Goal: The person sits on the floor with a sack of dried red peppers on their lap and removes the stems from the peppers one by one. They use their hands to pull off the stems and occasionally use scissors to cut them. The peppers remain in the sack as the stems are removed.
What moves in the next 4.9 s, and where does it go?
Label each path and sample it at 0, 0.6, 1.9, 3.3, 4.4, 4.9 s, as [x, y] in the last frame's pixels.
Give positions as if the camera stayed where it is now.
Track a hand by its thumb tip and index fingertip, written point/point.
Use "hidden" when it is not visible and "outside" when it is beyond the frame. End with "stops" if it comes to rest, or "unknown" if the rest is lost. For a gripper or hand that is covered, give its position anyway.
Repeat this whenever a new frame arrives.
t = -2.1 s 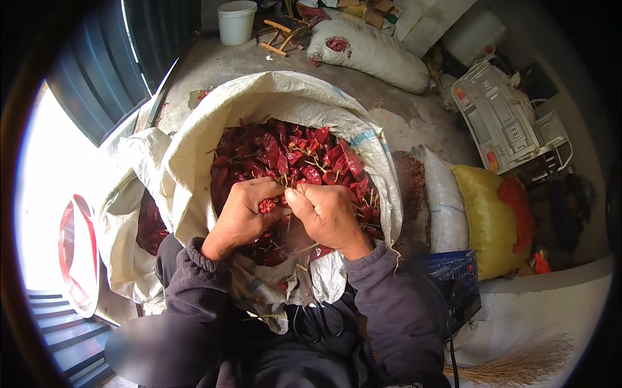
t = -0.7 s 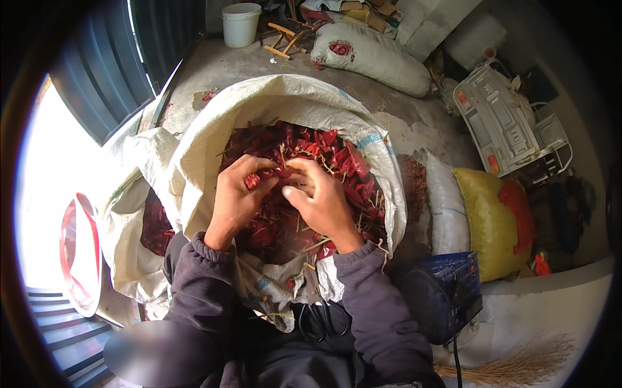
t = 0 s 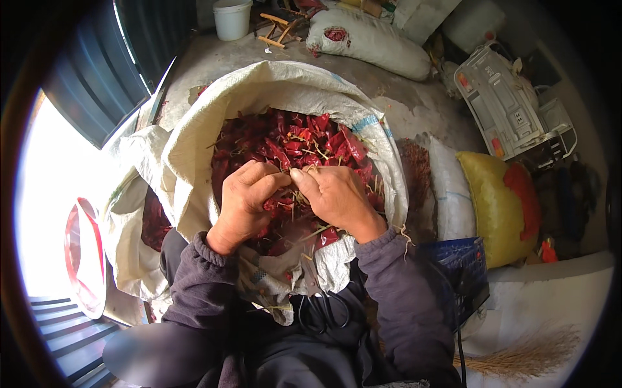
handful of dried red peppers: [269, 199] [262, 200] [236, 173] [289, 193] [143, 259] hidden
left hand: [279, 194]/[287, 180] [274, 187]/[277, 175] [260, 169]/[255, 160] [298, 205]/[295, 178] [149, 252]/[149, 243] [253, 229]/[242, 212]
right hand: [292, 174]/[308, 184] [293, 200]/[322, 208] [278, 156]/[294, 159] [316, 179]/[325, 191] [323, 207]/[309, 218] [312, 222]/[299, 220]

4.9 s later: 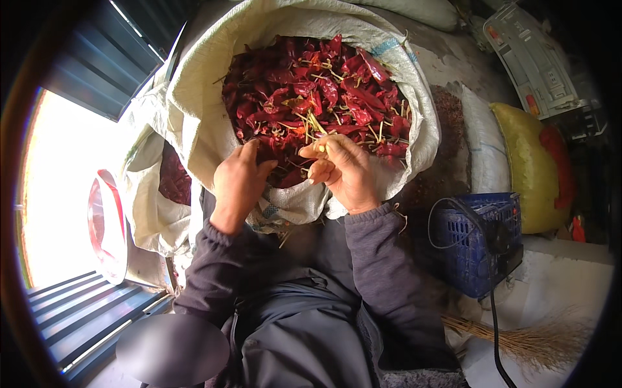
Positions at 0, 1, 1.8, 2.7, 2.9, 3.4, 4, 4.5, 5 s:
small dried red pepper: hidden hidden hidden hidden hidden [354, 230] [343, 180] [256, 116] [247, 123]
left hand: [271, 160]/[258, 142] [297, 166]/[295, 153] [306, 168]/[304, 163] [314, 263]/[319, 261] [313, 276]/[321, 275] [354, 240]/[356, 233] [350, 187]/[348, 171] [264, 119]/[268, 109] [256, 128]/[254, 109]
right hand: [332, 143]/[318, 142] [314, 149]/[317, 165] [314, 160]/[314, 165] [407, 130]/[385, 136] [414, 136]/[390, 140] [408, 136]/[389, 143] [348, 154]/[364, 155] [340, 142]/[347, 129] [329, 119]/[332, 104]

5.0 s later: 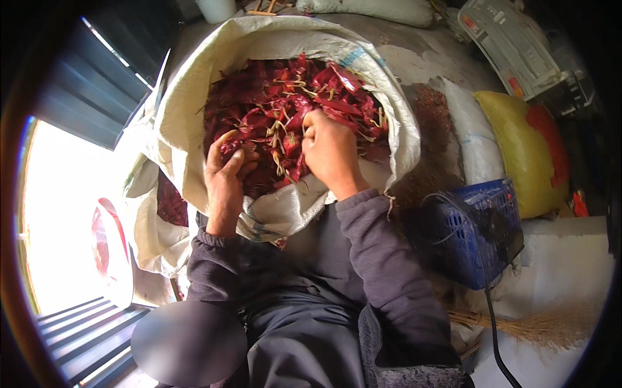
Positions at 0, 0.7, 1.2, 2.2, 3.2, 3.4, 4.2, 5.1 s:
small dried red pepper: [230, 146] [216, 141] [212, 92] hidden hidden hidden hidden hidden
broad dried red pepper: [303, 107] [264, 141] [246, 108] [238, 117] [241, 126] [246, 117] hidden hidden
left hand: [239, 150]/[236, 132] [231, 135]/[227, 130] [234, 87]/[225, 78] [230, 120]/[225, 104] [246, 135]/[241, 124] [255, 120]/[251, 116] [222, 91]/[221, 87] [252, 115]/[252, 104]
right hand: [307, 134]/[307, 119] [257, 112]/[262, 100] [252, 90]/[264, 85] [245, 108]/[250, 109] [247, 111]/[258, 123] [265, 92]/[259, 117] [274, 85]/[269, 100] [258, 103]/[269, 108]

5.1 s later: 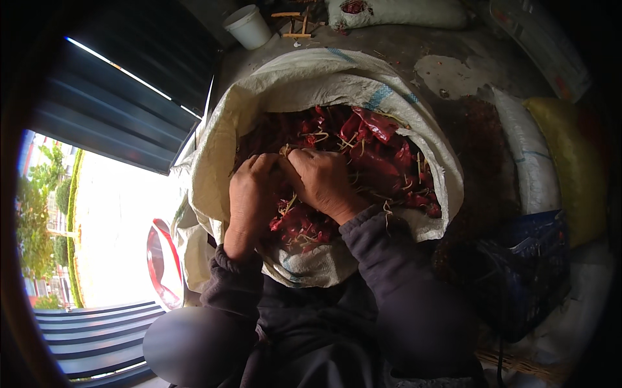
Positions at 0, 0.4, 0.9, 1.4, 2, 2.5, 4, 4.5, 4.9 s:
bunch of pepper stems: [286, 151] [296, 148] [287, 152] [328, 119] [306, 139] [291, 153] hidden hidden hidden
left hand: [281, 172]/[279, 161] [289, 166]/[287, 157] [283, 173]/[285, 164] [267, 176]/[265, 168] [248, 176]/[246, 170] [248, 168]/[246, 160] [278, 197]/[277, 181] [275, 200]/[275, 187] [269, 192]/[271, 187]
right hand: [283, 162]/[295, 165] [293, 150]/[301, 163] [285, 159]/[297, 167] [348, 112]/[335, 118] [288, 179]/[289, 157] [291, 166]/[298, 164] [280, 171]/[288, 179] [272, 179]/[290, 199] [272, 177]/[288, 198]

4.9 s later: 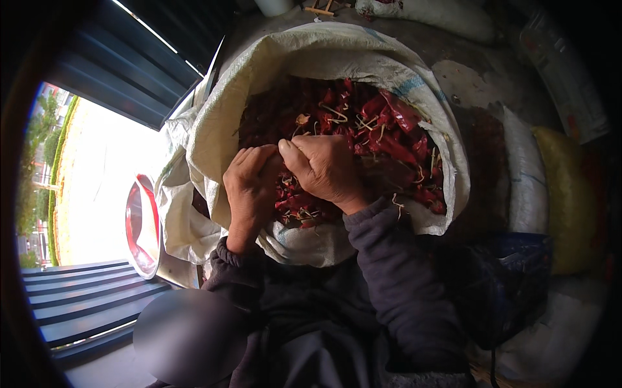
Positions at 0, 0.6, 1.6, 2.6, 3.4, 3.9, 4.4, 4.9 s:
long dried red pepper: [276, 165] [272, 169] [267, 236] [268, 263] [276, 252] [270, 255] [263, 259] [257, 263]
glossy dried red pepper: hidden hidden [288, 148] [299, 229] [288, 252] [284, 256] [279, 261] [274, 265]
left hand: [279, 155]/[281, 150] [276, 158]/[276, 150] [280, 203]/[276, 205] [281, 233]/[273, 237] [285, 256]/[286, 242] [288, 261]/[290, 245] [294, 270]/[289, 257] [275, 270]/[275, 261]
right hand: [288, 139]/[299, 165] [280, 147]/[300, 164] [291, 162]/[298, 135] [299, 240]/[315, 235] [294, 264]/[310, 262] [292, 253]/[311, 265] [294, 256]/[315, 268] [283, 252]/[287, 270]

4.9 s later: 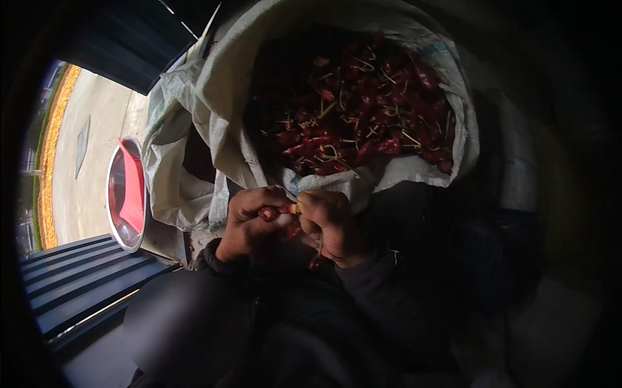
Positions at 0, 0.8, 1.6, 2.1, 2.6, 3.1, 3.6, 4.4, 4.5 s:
dried red pepper: hidden hidden [286, 98] [293, 153] [292, 209] [295, 180] hidden hidden hidden
bunch of pepper stems: [296, 209] [335, 171] [331, 159] [328, 150] [358, 154] [389, 158] [337, 192] hidden hidden
left hand: [290, 220]/[290, 211] [281, 121]/[283, 105] [281, 112]/[277, 103] [282, 163]/[286, 155] [307, 223]/[300, 207] [303, 179]/[303, 190] [304, 109]/[305, 102] [306, 206]/[312, 184] [303, 209]/[308, 189]
right hand: [301, 199]/[304, 221] [346, 161]/[337, 188] [296, 214]/[294, 211] [315, 160]/[324, 171] [303, 202]/[310, 203] [398, 147]/[381, 175] [320, 195]/[317, 196] [307, 185]/[315, 192] [307, 191]/[323, 199]

